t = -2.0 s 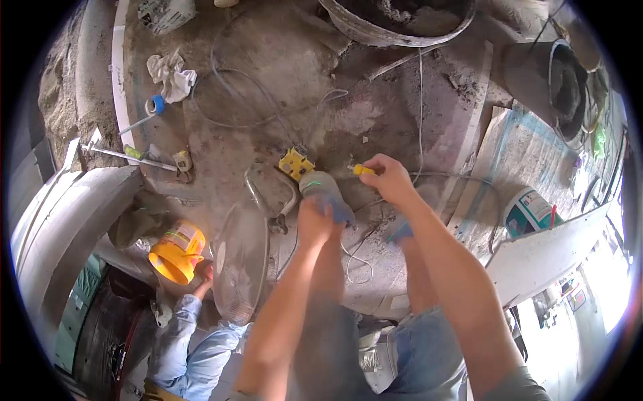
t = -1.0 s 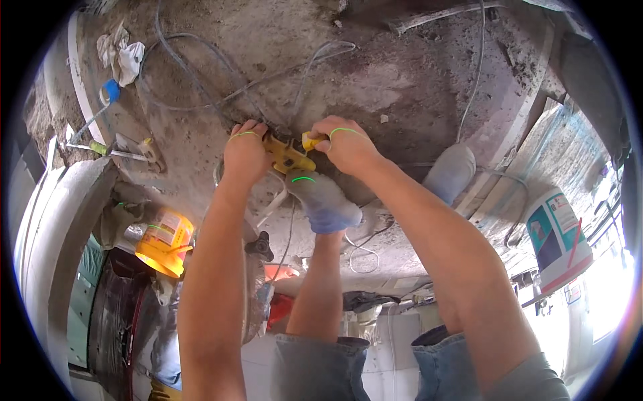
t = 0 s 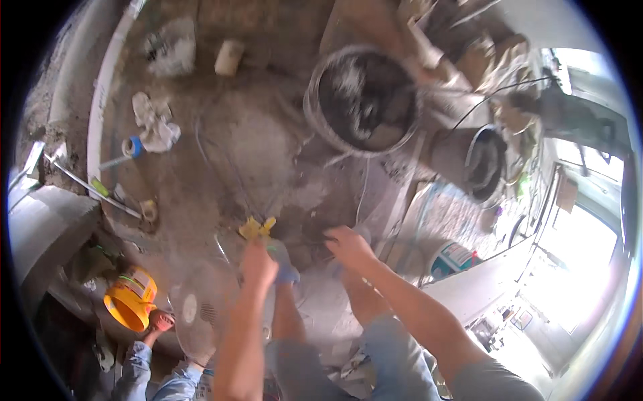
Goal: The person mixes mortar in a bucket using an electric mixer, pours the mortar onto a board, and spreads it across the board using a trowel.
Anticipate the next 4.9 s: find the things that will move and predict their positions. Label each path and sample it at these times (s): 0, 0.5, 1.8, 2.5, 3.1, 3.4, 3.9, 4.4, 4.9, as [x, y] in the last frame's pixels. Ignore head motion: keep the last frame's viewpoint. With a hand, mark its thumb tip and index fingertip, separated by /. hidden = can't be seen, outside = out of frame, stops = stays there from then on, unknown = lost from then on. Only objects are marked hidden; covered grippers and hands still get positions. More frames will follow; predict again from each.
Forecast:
green electric mortar mixer: [559, 112] [559, 112] [488, 216] [496, 201] [489, 177] [497, 178] [495, 182] [500, 185] [493, 182]
left hand: [267, 256]/[262, 243] [307, 330]/[299, 319] [495, 254]/[475, 262] [491, 244]/[479, 246] [508, 208]/[494, 211] [500, 217]/[487, 222] [499, 234]/[485, 233] [498, 243]/[486, 240] [509, 239]/[494, 241]

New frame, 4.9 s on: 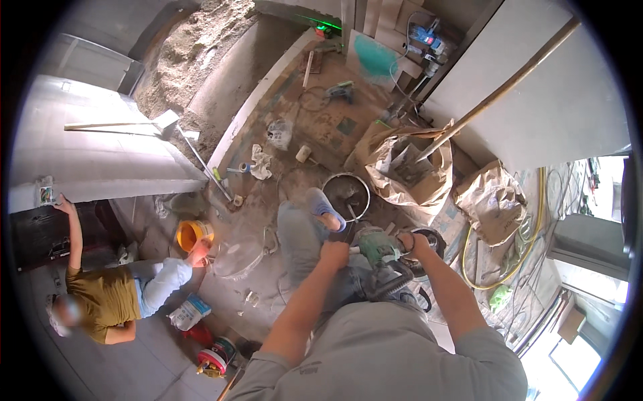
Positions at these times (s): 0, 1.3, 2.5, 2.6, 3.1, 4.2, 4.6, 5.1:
right hand: [406, 254]/[405, 241] [400, 253]/[398, 241] [402, 255]/[400, 242] [400, 256]/[399, 244] [398, 260]/[398, 249] [392, 261]/[393, 251] stops

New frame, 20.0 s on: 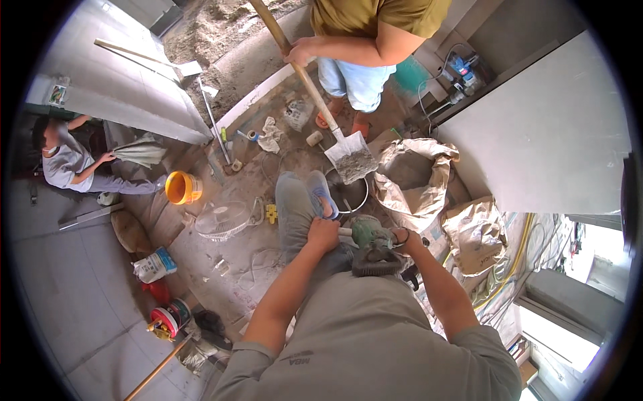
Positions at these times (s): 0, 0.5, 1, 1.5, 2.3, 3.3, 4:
right hand: [392, 245]/[392, 235] [393, 246]/[392, 233] [393, 245]/[392, 231] [393, 242]/[391, 232] [392, 243]/[390, 232] [398, 238]/[396, 222] [400, 234]/[398, 226]

